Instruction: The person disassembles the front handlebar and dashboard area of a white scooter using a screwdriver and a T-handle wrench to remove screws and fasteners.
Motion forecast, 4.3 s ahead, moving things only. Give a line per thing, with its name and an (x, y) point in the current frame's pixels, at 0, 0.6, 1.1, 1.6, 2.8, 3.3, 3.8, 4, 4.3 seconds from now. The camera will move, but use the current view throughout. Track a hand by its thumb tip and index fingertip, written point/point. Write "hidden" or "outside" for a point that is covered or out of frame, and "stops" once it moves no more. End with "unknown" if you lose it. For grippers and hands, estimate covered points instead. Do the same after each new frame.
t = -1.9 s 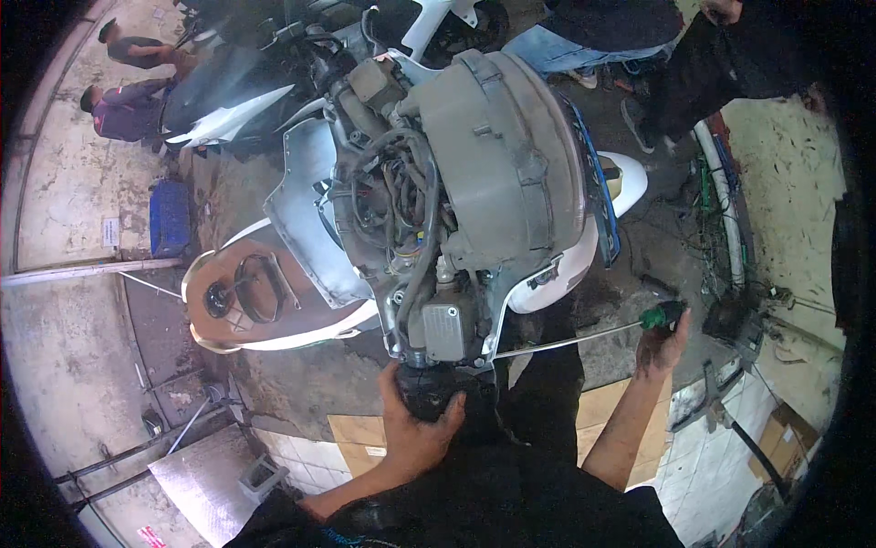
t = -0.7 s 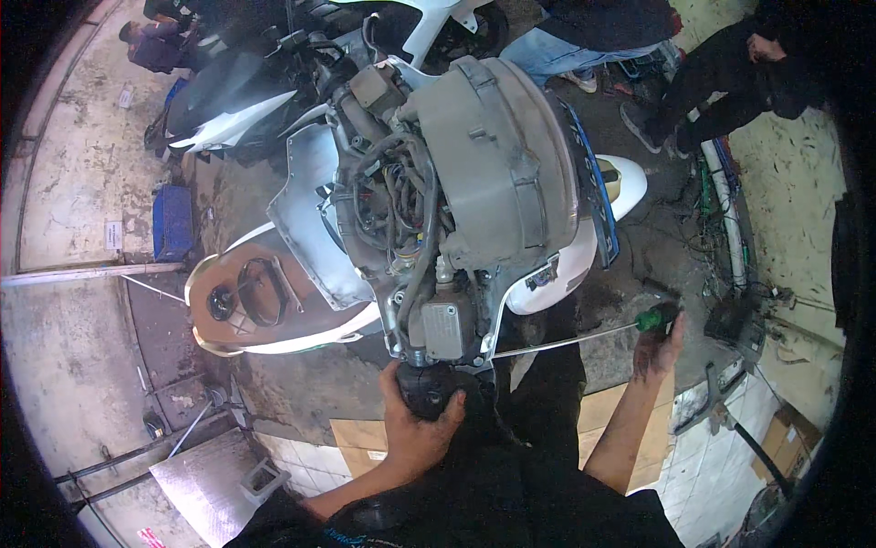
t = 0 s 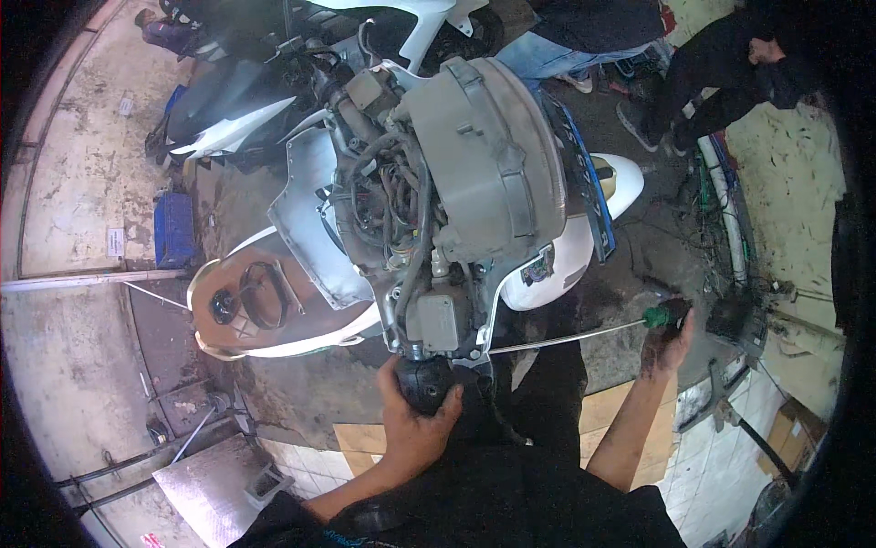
long screwdriver with green and black handle: (591, 333) (590, 326) (591, 323) (589, 322) (601, 307) (611, 299) (609, 299) (607, 303) (600, 307)
left hand: (455, 390)/(404, 360) (451, 386)/(408, 362) (455, 384)/(410, 363) (455, 383)/(406, 357) (470, 379)/(414, 353) stops
right hand: (691, 314)/(680, 299) (692, 308)/(679, 293) (688, 304)/(676, 290) (687, 306)/(675, 292) (691, 299)/(679, 283) stops

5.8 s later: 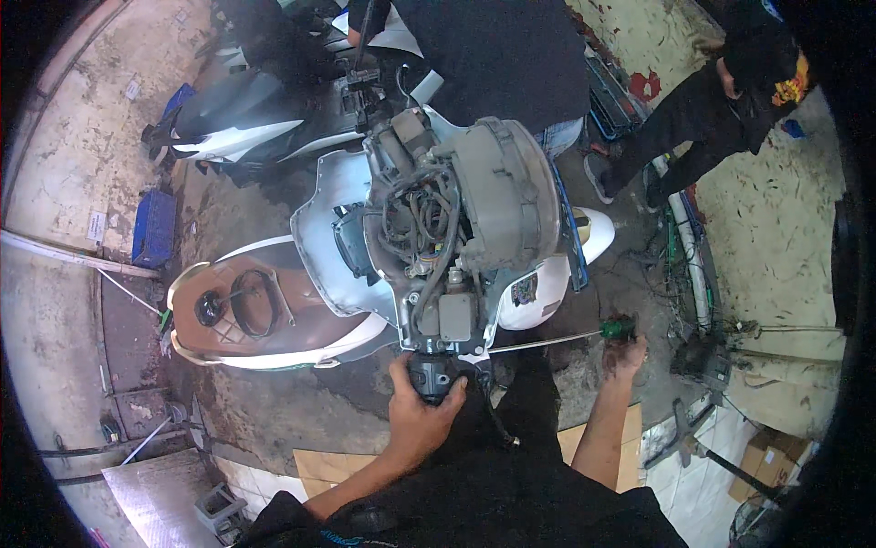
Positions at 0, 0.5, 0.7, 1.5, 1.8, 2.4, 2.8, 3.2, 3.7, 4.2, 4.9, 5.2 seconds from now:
long screwdriver with green and black handle: (564, 340) (581, 369) (561, 347) hidden hidden hidden hidden hidden hidden hidden hidden hidden
left hand: (461, 382)/(412, 355) (461, 382)/(413, 355) (460, 380)/(412, 355) (459, 383)/(414, 356) (439, 383)/(406, 357) (459, 387)/(417, 360) (459, 389)/(414, 361) (460, 382)/(409, 354) (452, 393)/(431, 360) (448, 388)/(432, 361) (425, 371)/(408, 339) (424, 370)/(413, 339)
right hand: (642, 322)/(630, 314) (654, 299)/(650, 297) (549, 313)/(553, 308) (455, 364)/(454, 350) (448, 364)/(441, 353) (485, 347)/(460, 346) (488, 349)/(460, 354) (476, 348)/(458, 345) (447, 362)/(449, 354) (449, 360)/(448, 351) (441, 342)/(430, 338) (433, 339)/(429, 330)

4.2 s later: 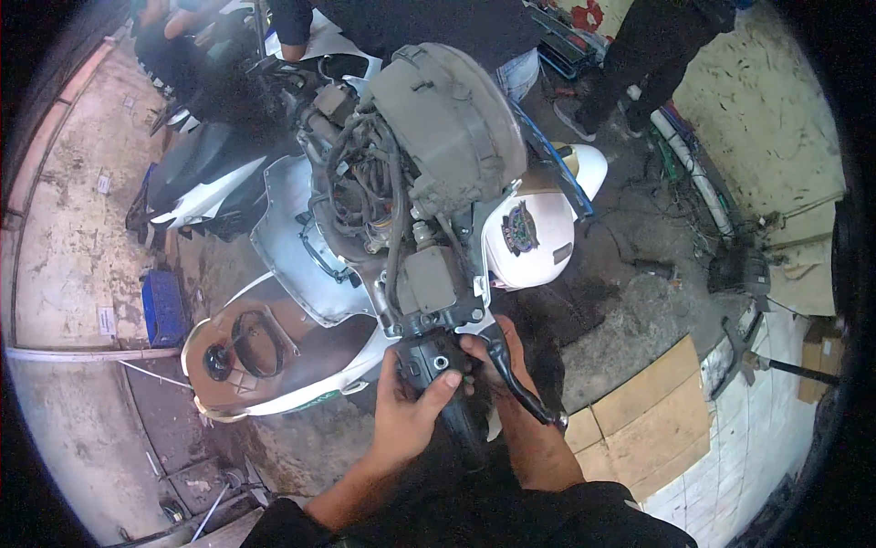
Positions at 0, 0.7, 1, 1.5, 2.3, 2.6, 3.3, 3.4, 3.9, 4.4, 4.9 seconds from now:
left hand: (457, 370)/(433, 345) (426, 359)/(404, 328) (424, 357)/(407, 326) (425, 357)/(411, 333) (450, 359)/(425, 330) (448, 356)/(427, 332) (438, 359)/(421, 334) (438, 361)/(419, 335) (418, 369)/(417, 338) (428, 372)/(415, 343) (426, 368)/(418, 337)
right hand: (457, 340)/(453, 329) (440, 321)/(430, 321) (432, 321)/(427, 313) (429, 327)/(425, 314) (451, 318)/(447, 326) (446, 310)/(433, 312) (449, 321)/(446, 315) (453, 318)/(449, 310) (443, 321)/(443, 316) (458, 320)/(439, 313) (453, 324)/(442, 313)

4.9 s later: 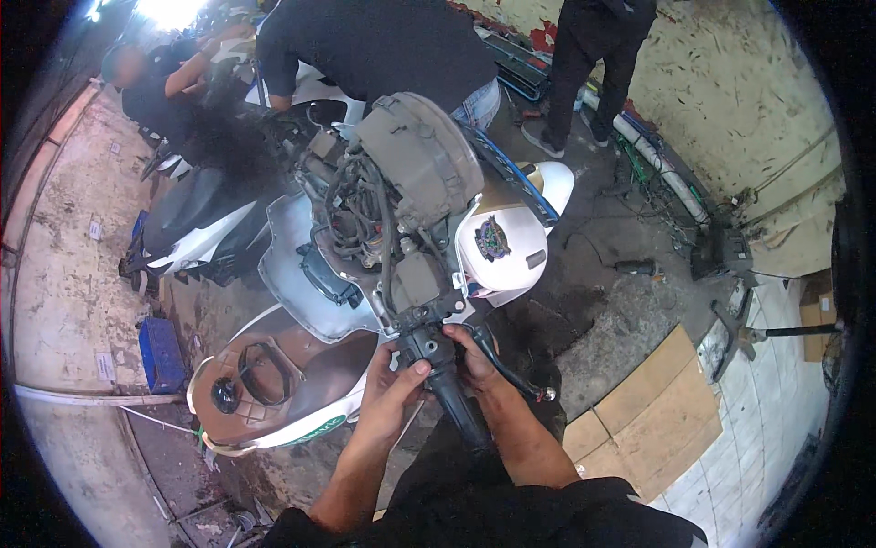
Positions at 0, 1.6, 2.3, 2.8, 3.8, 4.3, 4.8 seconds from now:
long screwdriver with green and black handle: (423, 401) (582, 311) (600, 207) (532, 255) (532, 298) stops
left hand: (422, 360)/(413, 340) (512, 327)/(506, 323) (466, 316)/(471, 303) (487, 303)/(490, 292) (476, 307)/(479, 299) (477, 307)/(487, 299) (513, 305)/(510, 300)
right hand: (444, 330)/(433, 322) (553, 301)/(553, 297) (587, 215)/(580, 210) (514, 269)/(489, 258) (505, 321)/(513, 320) (502, 324)/(512, 319) (512, 321)/(513, 317)

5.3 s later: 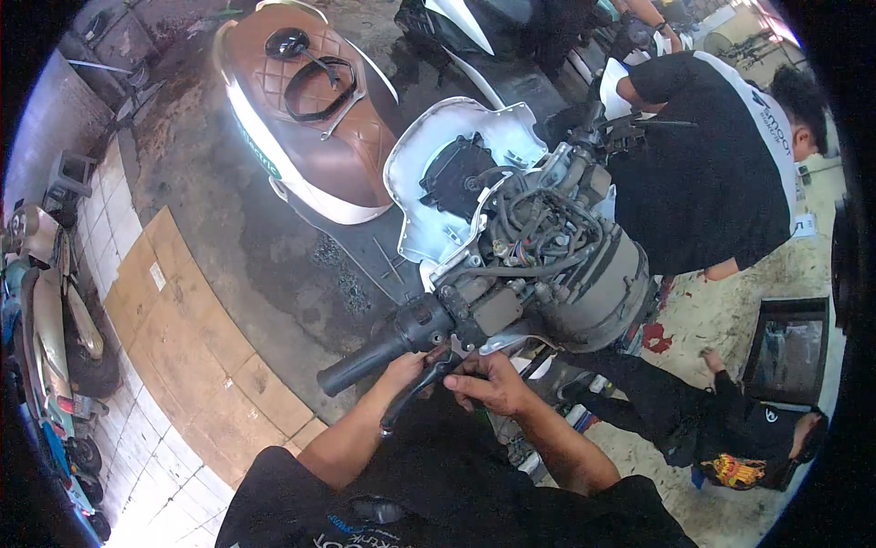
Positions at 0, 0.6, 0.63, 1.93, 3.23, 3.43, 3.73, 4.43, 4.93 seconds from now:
long screwdriver with green and black handle: (476, 400) hidden hidden (475, 393) (461, 400) (437, 402) (443, 400) (403, 315) (408, 289)
left hand: (430, 347)/(437, 344) (442, 349)/(445, 350) (439, 346)/(443, 347) (443, 336)/(462, 337) (476, 415)/(469, 401) (442, 395)/(448, 394) (406, 405)/(404, 395) (387, 411)/(386, 410) (394, 409)/(396, 409)
right hand: (446, 383)/(450, 384) (445, 383)/(451, 381) (445, 384)/(450, 381) (457, 391)/(463, 370) (464, 401)/(461, 378) (450, 415)/(442, 401) (432, 404)/(435, 402) (403, 312)/(408, 310) (418, 275)/(426, 271)

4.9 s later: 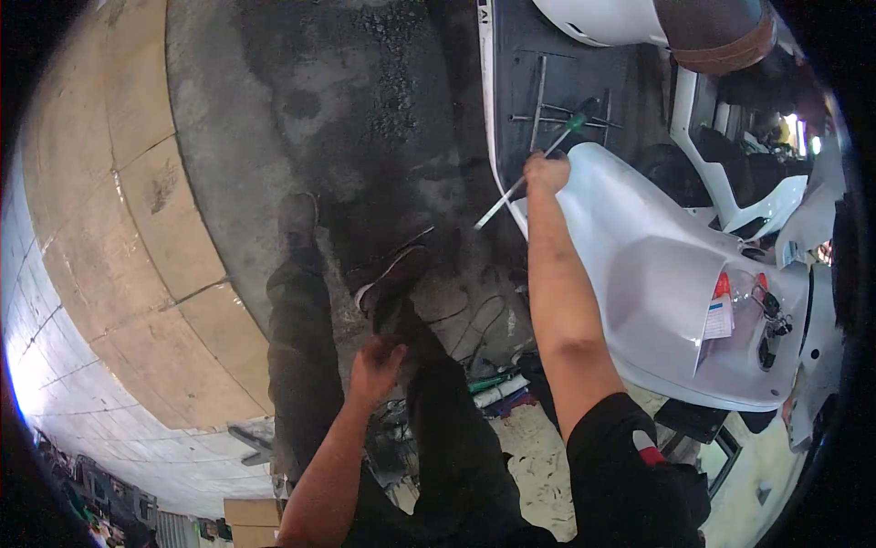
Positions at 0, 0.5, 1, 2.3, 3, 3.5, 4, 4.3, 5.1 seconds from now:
metal T-handle wrench: (561, 110) (564, 111) (614, 104) hidden hidden hidden hidden hidden hidden
right hand: (540, 151)/(552, 154) (538, 118)/(560, 113) (606, 107)/(615, 103) unknown

